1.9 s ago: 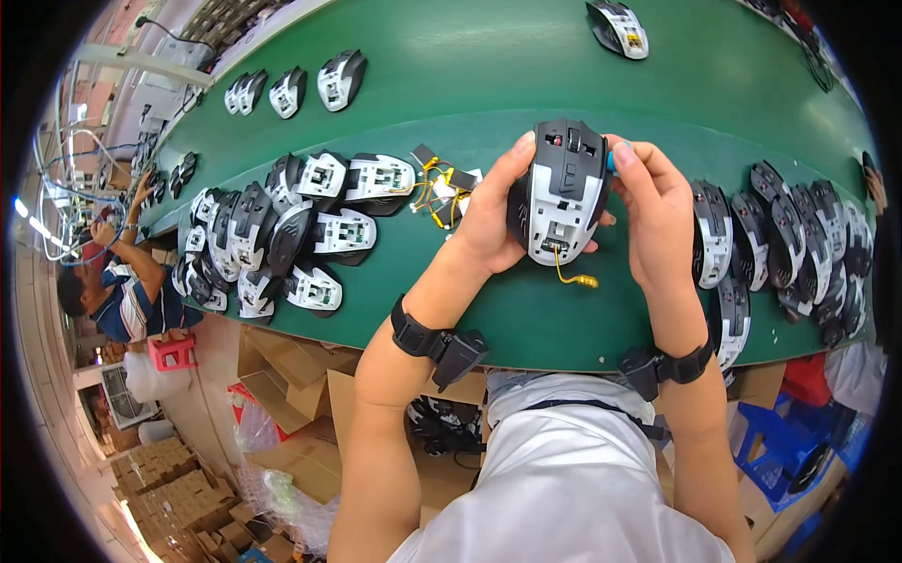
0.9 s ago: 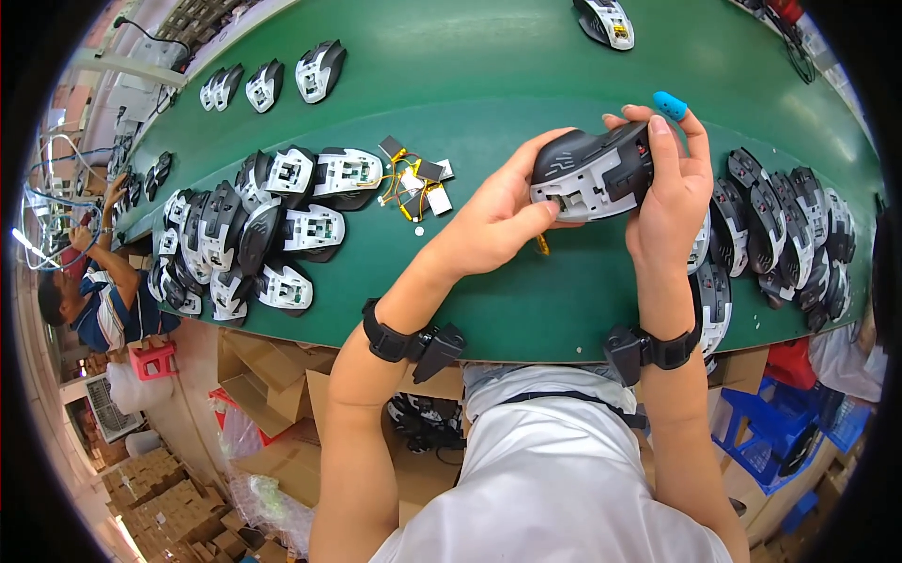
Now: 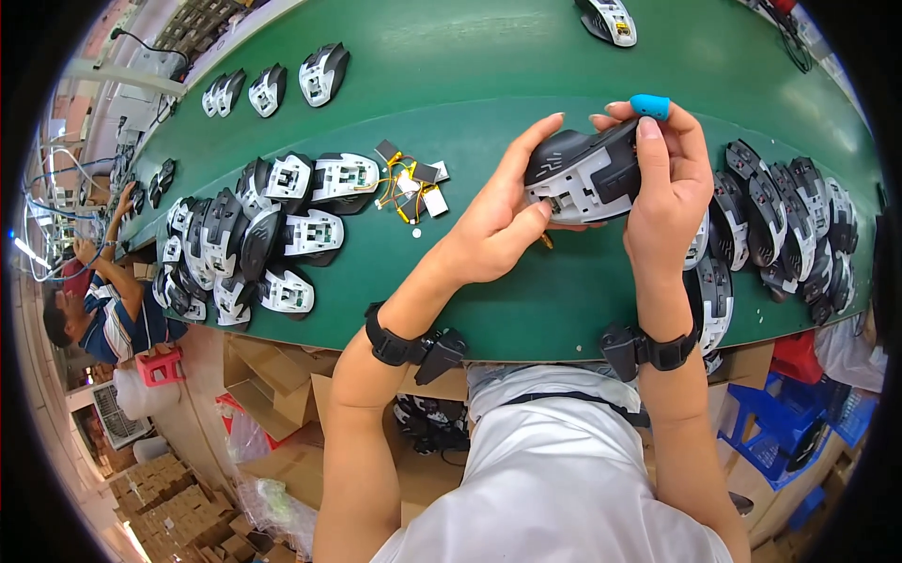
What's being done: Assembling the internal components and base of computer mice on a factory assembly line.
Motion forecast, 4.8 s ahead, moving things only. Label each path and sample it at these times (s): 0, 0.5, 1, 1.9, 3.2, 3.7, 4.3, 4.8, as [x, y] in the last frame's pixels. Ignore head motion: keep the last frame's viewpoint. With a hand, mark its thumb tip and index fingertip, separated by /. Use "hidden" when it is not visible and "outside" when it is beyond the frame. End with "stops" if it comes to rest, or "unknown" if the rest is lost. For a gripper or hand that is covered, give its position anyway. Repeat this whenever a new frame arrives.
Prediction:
black and silver mouse body: [585, 175] [584, 170] [579, 167] [577, 165] [461, 122] [465, 135] [461, 132] [456, 133]
small battery with yellow tape and wires: [547, 241] [543, 230] [537, 226] [538, 227] [535, 184] [522, 175] [511, 178] [495, 192]
left hand: [553, 206]/[560, 120] [541, 196]/[546, 113] [544, 191]/[546, 113] [540, 188]/[550, 115] [416, 120]/[484, 84] [410, 142]/[470, 99] [422, 140]/[461, 109] [409, 132]/[456, 108]
right hand: [646, 123]/[640, 104] [632, 129]/[629, 111] [627, 123]/[624, 106] [614, 87]/[605, 71] [552, 149]/[552, 142] [535, 159]/[546, 138] [519, 182]/[523, 125] [514, 185]/[524, 139]

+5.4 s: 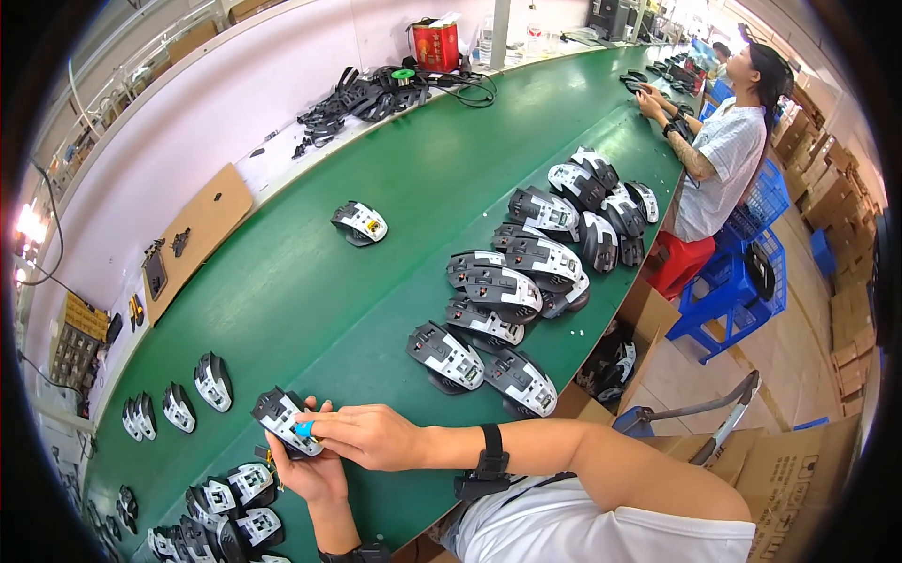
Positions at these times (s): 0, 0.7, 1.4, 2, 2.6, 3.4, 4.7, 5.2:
black and silver mouse body: [287, 422] [293, 417] [290, 420] [292, 420] [278, 417] [282, 436] [264, 437] [272, 436]
small battery with yellow tape and wires: hidden hidden hidden [315, 442] [300, 434] [321, 422] [291, 428] [293, 430]
left hand: [266, 433]/[282, 401] [277, 419]/[299, 388] [273, 423]/[295, 391] [278, 422]/[299, 391] [252, 432]/[267, 400] [324, 454]/[272, 391] [284, 462]/[242, 406] [280, 462]/[254, 404]
right hand: [327, 444]/[309, 425] [345, 433]/[333, 431] [348, 436]/[335, 438] [341, 434]/[333, 429] [330, 446]/[327, 431] [338, 414]/[338, 412] [336, 453]/[306, 439] [335, 454]/[312, 443]

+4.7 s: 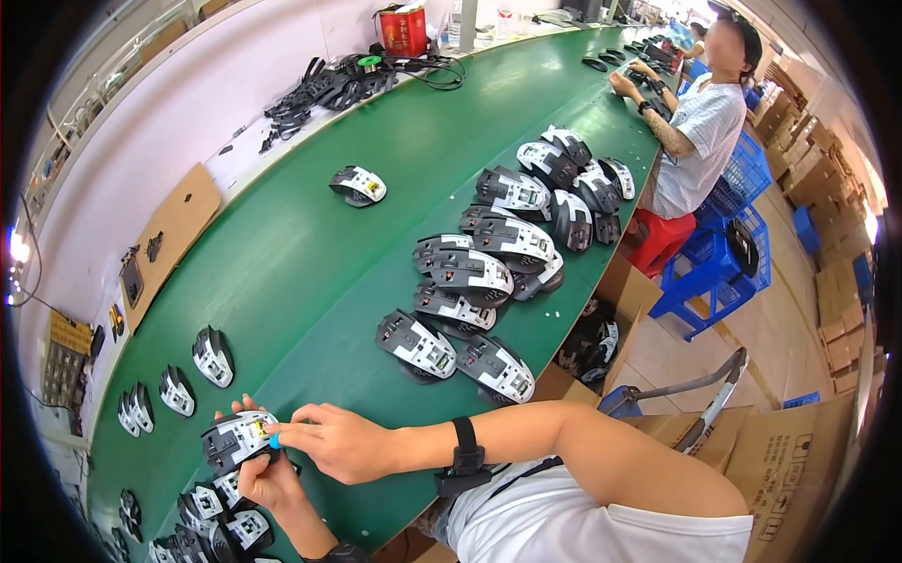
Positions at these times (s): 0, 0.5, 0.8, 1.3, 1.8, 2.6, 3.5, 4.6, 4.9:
black and silver mouse body: [240, 439] [249, 438] [246, 438] [254, 434] [256, 419] [263, 300] stops
small battery with yellow tape and wires: [264, 429] [265, 431] [266, 433] [277, 435] [273, 422] [266, 311] stops
left hand: [264, 463]/[220, 409] [261, 463]/[232, 406] [260, 463]/[233, 407] [266, 461]/[245, 403] [249, 439]/[247, 398] [250, 378]/[278, 376] [313, 380]/[307, 382] [313, 378]/[311, 383] [320, 382]/[318, 385]
right hand: [315, 451]/[282, 438] [313, 453]/[288, 443] [315, 458]/[288, 446] [316, 451]/[290, 440] [312, 443]/[294, 428] [310, 424]/[278, 384] [343, 416]/[315, 360] [336, 430]/[310, 366] [334, 419]/[318, 361]

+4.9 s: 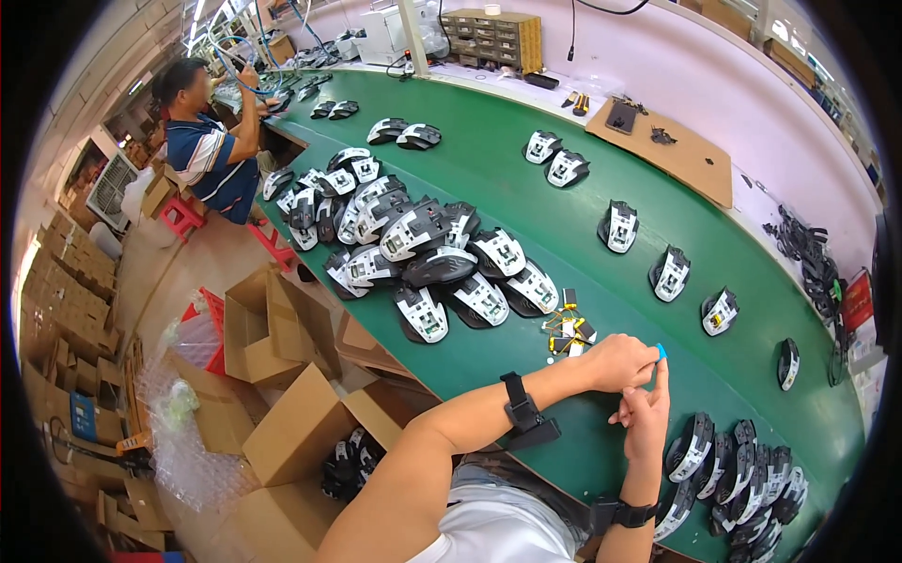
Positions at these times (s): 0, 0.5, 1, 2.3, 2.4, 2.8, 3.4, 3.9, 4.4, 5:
black and silver mouse body: [669, 273] [669, 273] [669, 273] [669, 273] [669, 273] [681, 270] [677, 318] [618, 292] [636, 324] [647, 329]
small battery with yellow tape and wires: hidden hidden hidden hidden hidden hidden hidden [619, 356] [639, 398] [649, 401]
left hand: [647, 364]/[642, 362] [653, 362]/[642, 358] [661, 337]/[647, 365] [707, 287]/[689, 274] [712, 274]/[683, 252] [669, 276]/[664, 229] [657, 290]/[671, 260] [591, 248]/[630, 259] [614, 286]/[643, 305] [626, 307]/[654, 313]
right hand: [629, 388]/[660, 357] [615, 379]/[658, 352] [595, 387]/[649, 350] [609, 379]/[618, 364] [610, 374]/[613, 366] [587, 363]/[591, 360] [536, 354]/[550, 333] [632, 361]/[641, 342] [658, 368]/[663, 356] [662, 371]/[656, 367]

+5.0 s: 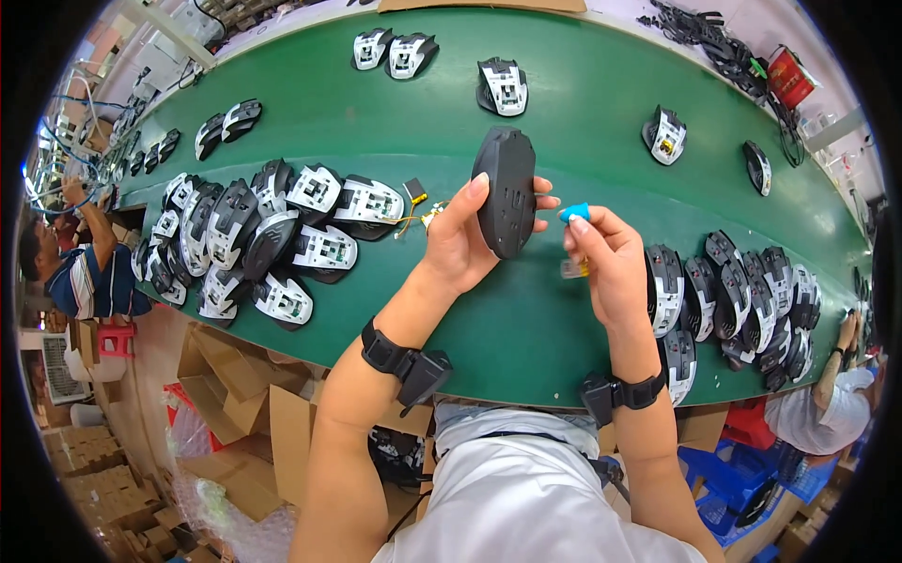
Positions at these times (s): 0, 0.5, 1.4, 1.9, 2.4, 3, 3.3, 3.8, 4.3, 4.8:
black and silver mouse body: [505, 191] [524, 188] [512, 219] [506, 217] [504, 215] [511, 215] [510, 219] [510, 225] [517, 227] [509, 222]
small battery with yellow tape and wires: [575, 267] [601, 254] hidden hidden hidden hidden hidden hidden hidden [635, 242]
left hand: [476, 174]/[527, 160] [502, 183]/[519, 159] [499, 219]/[557, 197] [498, 216]/[551, 185] [493, 214]/[555, 188] [507, 219]/[558, 193] [507, 228]/[562, 189] [510, 241]/[564, 197] [526, 250]/[559, 199] [519, 234]/[562, 193]
right hand: [573, 225]/[565, 223] [567, 235]/[566, 241] [589, 225]/[581, 240] [590, 221]/[581, 226] [577, 233]/[573, 236] [585, 236]/[578, 258] [594, 233]/[580, 265] [588, 243]/[570, 285] [591, 216]/[572, 214] [599, 217]/[612, 210]

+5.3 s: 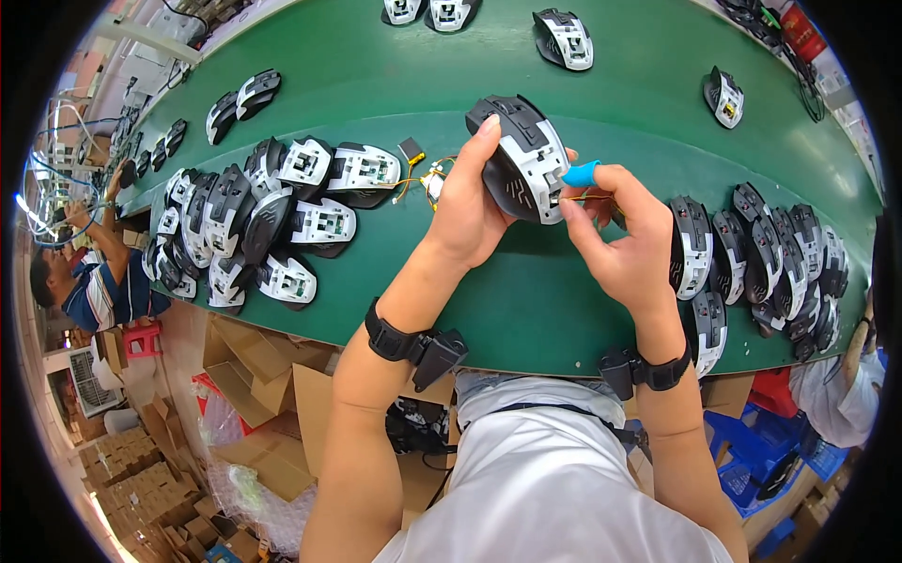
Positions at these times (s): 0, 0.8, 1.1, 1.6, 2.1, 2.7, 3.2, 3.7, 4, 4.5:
black and silver mouse body: [520, 159] [523, 166] [521, 167] [511, 162] [503, 167] [611, 187] [638, 185] [625, 183] [631, 174] [596, 162]
small battery with yellow tape and wires: [617, 213] hidden hidden [599, 227] [574, 247] [544, 270] [561, 242] [570, 252] [574, 257] [581, 264]
left hand: [489, 118]/[545, 125] [501, 122]/[548, 139] [501, 124]/[548, 142] [479, 113]/[535, 134] [468, 121]/[526, 137] [568, 168]/[604, 182] [586, 208]/[598, 173] [584, 214]/[597, 191] [603, 197]/[611, 179] [583, 172]/[607, 158]
right hand: [572, 206]/[577, 179] [574, 208]/[574, 183] [571, 210]/[573, 185] [566, 207]/[568, 186] [555, 219]/[555, 203] [641, 152]/[637, 126] [654, 161]/[674, 122] [630, 162]/[646, 123] [634, 154]/[647, 125] [657, 153]/[653, 121]

